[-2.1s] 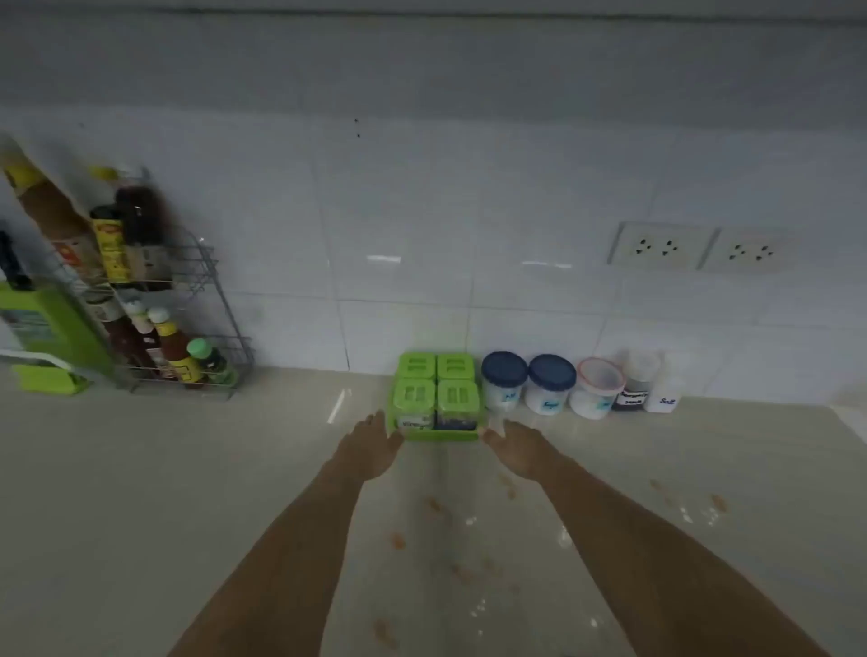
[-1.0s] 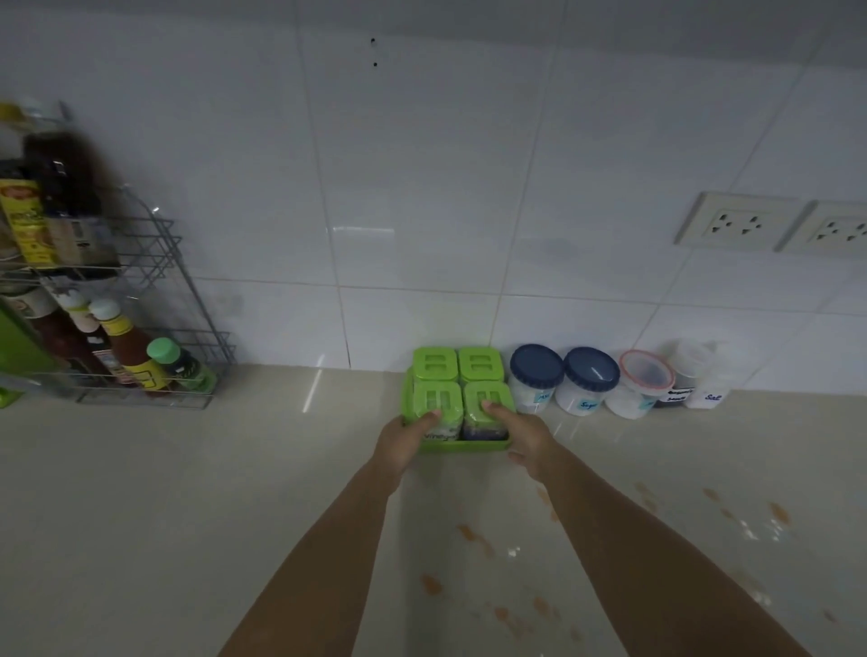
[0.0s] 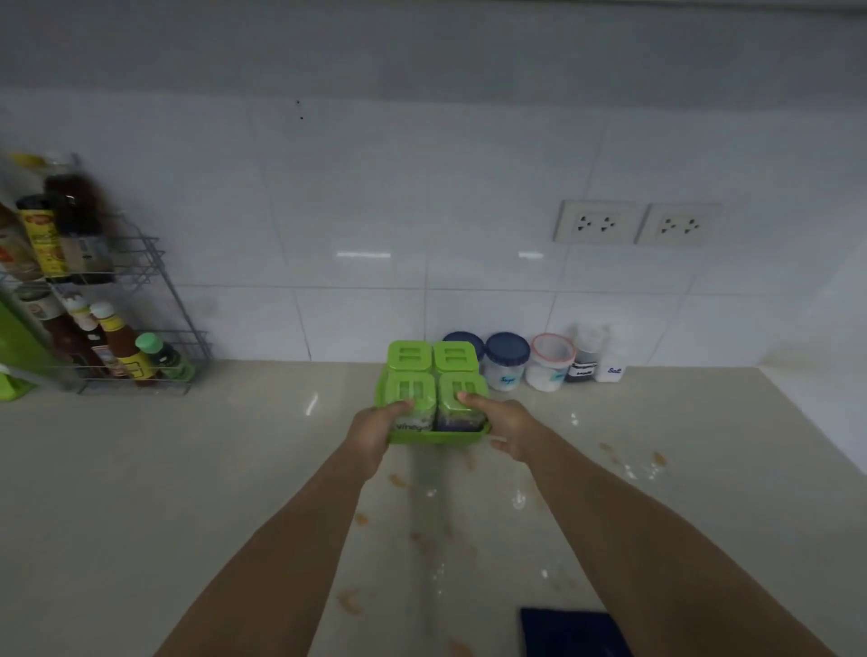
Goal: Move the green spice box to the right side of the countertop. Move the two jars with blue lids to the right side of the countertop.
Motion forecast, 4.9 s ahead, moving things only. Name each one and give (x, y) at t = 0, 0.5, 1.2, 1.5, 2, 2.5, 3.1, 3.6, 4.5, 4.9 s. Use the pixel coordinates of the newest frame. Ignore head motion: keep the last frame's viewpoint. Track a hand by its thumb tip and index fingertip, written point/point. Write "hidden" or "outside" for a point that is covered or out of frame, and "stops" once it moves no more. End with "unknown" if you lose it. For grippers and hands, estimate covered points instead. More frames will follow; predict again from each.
green spice box: (433, 390) (621, 414) (762, 440) (769, 442) (764, 442) stops
jar with blue lid: (463, 341) (463, 341) (463, 341) (463, 341) (463, 341) (463, 341) (463, 341) (467, 357) (457, 379) (494, 392)
jar with blue lid: (505, 360) (505, 360) (505, 360) (505, 360) (505, 360) (505, 360) (505, 360) (502, 359) (500, 386) (567, 397)
left hand: (413, 405)/(411, 405) (607, 431)/(604, 429) (763, 455)/(733, 465) (782, 461)/(754, 465) (774, 461)/(741, 462) (736, 448)/(676, 437) (530, 399)/(494, 371) (486, 364)/(450, 333) (476, 372)/(440, 359) (515, 389)/(499, 383)
right hand: (456, 391)/(474, 404) (651, 417)/(652, 433) (808, 452)/(806, 466) (817, 455)/(802, 470) (817, 456)/(811, 464) (818, 443)/(838, 431) (605, 398)/(621, 363) (503, 363)/(519, 334) (494, 389)/(520, 365) (567, 409)/(580, 377)

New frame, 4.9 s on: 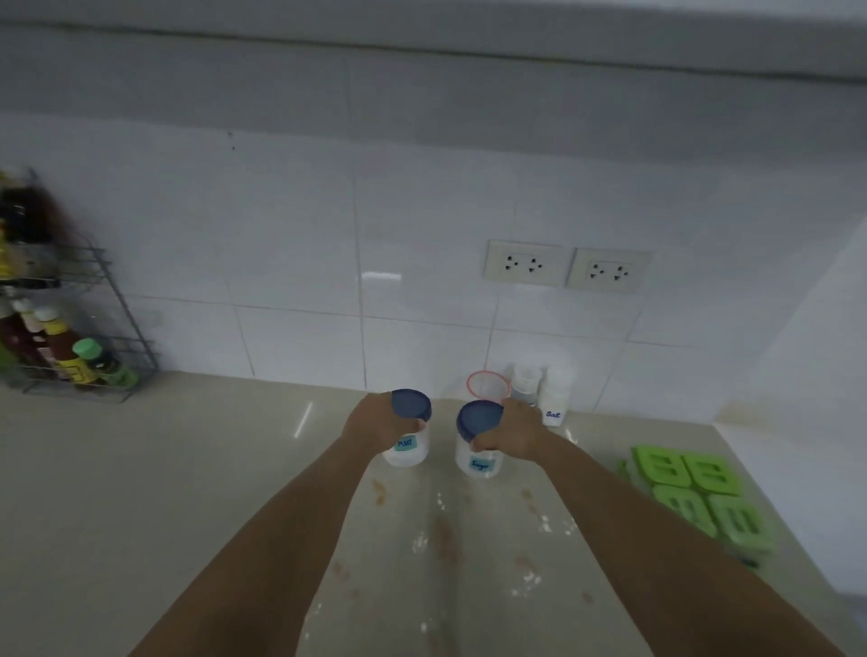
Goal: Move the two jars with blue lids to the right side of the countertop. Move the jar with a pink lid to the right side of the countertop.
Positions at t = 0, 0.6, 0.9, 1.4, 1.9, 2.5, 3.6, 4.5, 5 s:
jar with blue lid: (408, 425) (607, 551) (710, 605) (734, 597) (730, 595) (708, 588) stops
jar with blue lid: (480, 438) (676, 563) (776, 626) (804, 618) (790, 607) (799, 600) stops
jar with pink lid: (488, 387) (488, 387) (488, 387) (488, 387) (488, 387) (488, 387) (477, 398) (481, 421) (543, 517)
left hand: (420, 424)/(408, 417) (643, 580)/(603, 546) (764, 643)/(691, 569) (767, 626)/(702, 548) (763, 630)/(696, 543) (489, 526)/(458, 498) (444, 454)/(424, 429) (445, 461)/(424, 438) (546, 651)/(507, 591)
right hand: (466, 449)/(497, 418) (680, 597)/(692, 541) outside/(792, 591) (817, 653)/(817, 591) (808, 648)/(812, 589) (624, 512)/(633, 481) (460, 399)/(495, 376) (465, 424)/(497, 400) (532, 535)/(567, 481)

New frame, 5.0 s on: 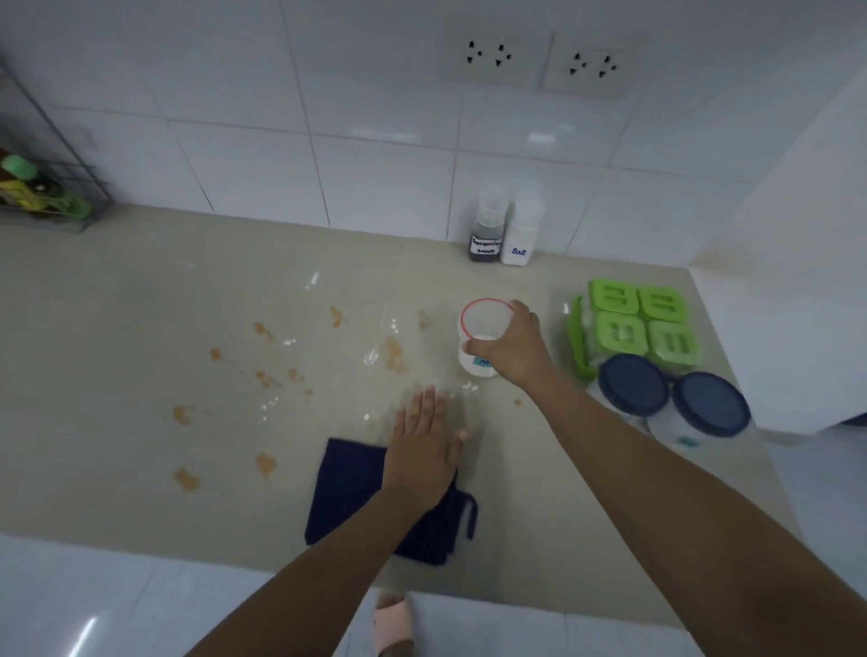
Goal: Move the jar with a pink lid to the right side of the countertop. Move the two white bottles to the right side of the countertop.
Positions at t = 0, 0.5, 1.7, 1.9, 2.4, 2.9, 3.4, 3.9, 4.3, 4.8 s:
jar with pink lid: (484, 336) (555, 431) (626, 460) stops
white bottle with dark contents: (488, 230) (488, 230) (488, 230) (488, 230) (492, 230) (491, 237) (477, 271) (473, 353) (508, 454) (599, 492)
white salt bottle: (522, 233) (522, 233) (522, 233) (522, 233) (520, 232) (518, 239) (518, 272) (530, 367) (584, 479) (693, 522)
left hand: (461, 429)/(438, 390) (470, 507)/(443, 450) (483, 402)/(464, 362) (480, 335)/(465, 298) (489, 223)/(486, 185) (500, 219)/(489, 192) (492, 253)/(479, 225) (498, 351)/(480, 306) (546, 481)/(526, 416) (641, 529)/(621, 465)
right hand: (464, 345)/(510, 302) (536, 448)/(586, 394) (574, 397)/(630, 344) (542, 336)/(590, 293) (509, 239)/(551, 197) (513, 232)/(536, 210) (513, 258)/(531, 240) (531, 374)/(544, 326) (597, 505)/(609, 437) (722, 566)/(731, 506)

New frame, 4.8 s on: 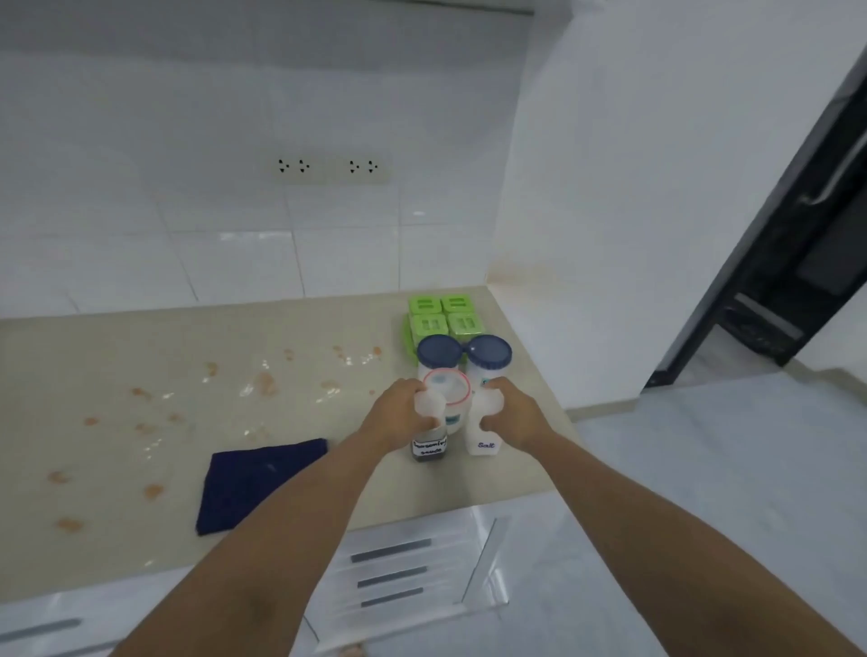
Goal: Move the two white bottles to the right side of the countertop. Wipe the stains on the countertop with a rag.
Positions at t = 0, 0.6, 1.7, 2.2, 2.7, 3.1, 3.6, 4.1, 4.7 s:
dark blue rag: (255, 481) (255, 481) (255, 481) (251, 477) (255, 478) (183, 482) (116, 498) (66, 497) (44, 460)
left hand: (438, 422)/(423, 391) (449, 421)/(431, 390) (317, 443)/(308, 412) (165, 526)/(151, 516) (83, 521)/(66, 504) (17, 513)/outside outside outside outside
right hand: (486, 426)/(488, 393) (490, 423)/(491, 387) (381, 424)/(373, 383) (213, 530)/(227, 475) (224, 504)/(235, 480) (157, 506)/(167, 487) (91, 523)/(98, 509) (48, 526)/(50, 512) (22, 475)/(23, 458)

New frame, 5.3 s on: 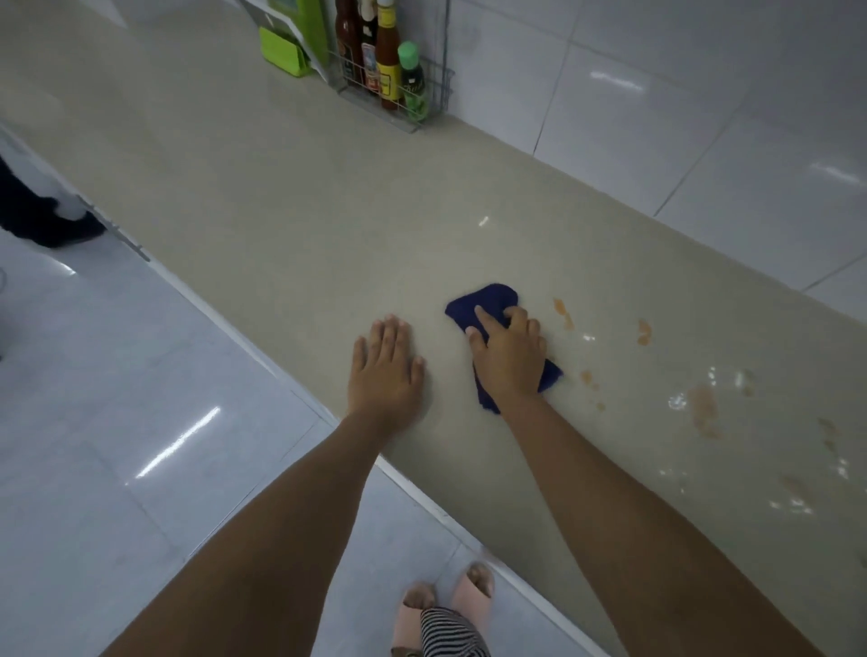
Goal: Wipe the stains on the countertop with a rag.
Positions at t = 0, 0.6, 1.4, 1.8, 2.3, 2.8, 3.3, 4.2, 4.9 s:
dark blue rag: (501, 343) (556, 327) (636, 354) (617, 342) (639, 387) (830, 493) outside (863, 494) (800, 424)
left hand: (416, 355)/(400, 318) (477, 337)/(465, 303) (490, 340)/(473, 304) (533, 339)/(529, 301) (538, 338)/(532, 303) (665, 369)/(666, 331) (664, 365)/(665, 330) (670, 366)/(662, 331) (673, 365)/(666, 329)
right hand: (475, 330)/(485, 309) (534, 312)/(542, 294) (621, 332)/(638, 321) (600, 321)/(611, 307) (637, 361)/(655, 343) outside outside (847, 477)/(854, 457) (790, 401)/(790, 379)

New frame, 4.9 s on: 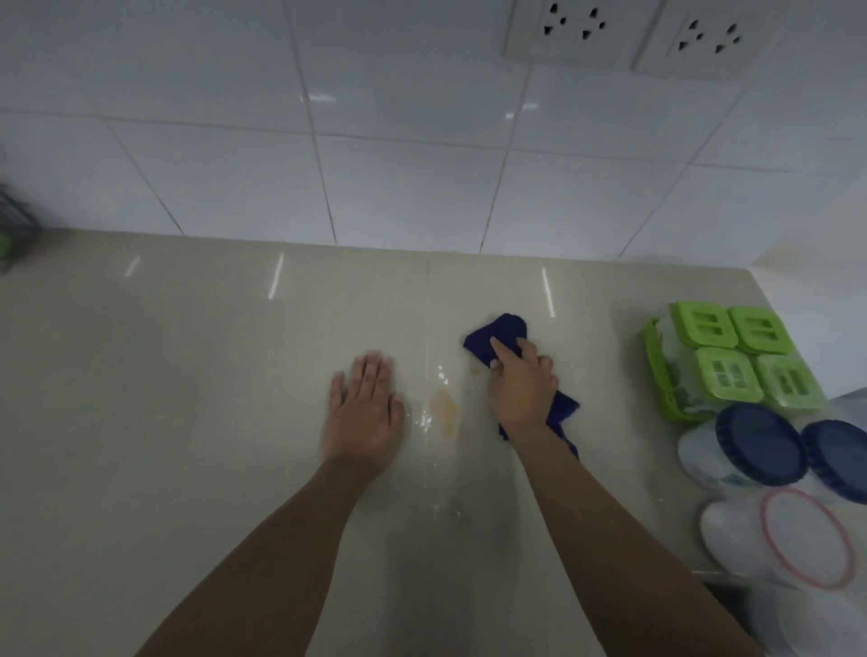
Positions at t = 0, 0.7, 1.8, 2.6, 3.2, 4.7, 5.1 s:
dark blue rag: (516, 379) (474, 384) (533, 517) (558, 552) (535, 495) (452, 435) (449, 570)
left hand: (395, 396)/(383, 355) (393, 397)/(383, 356) (358, 462)/(350, 411) (329, 464)/(325, 409) (297, 467)/(292, 418) stops
right hand: (503, 361)/(497, 339) (461, 390)/(438, 368) (510, 510)/(522, 476) (542, 548)/(552, 513) (526, 487)/(535, 458) (444, 432)/(429, 404) (440, 592)/(415, 552)

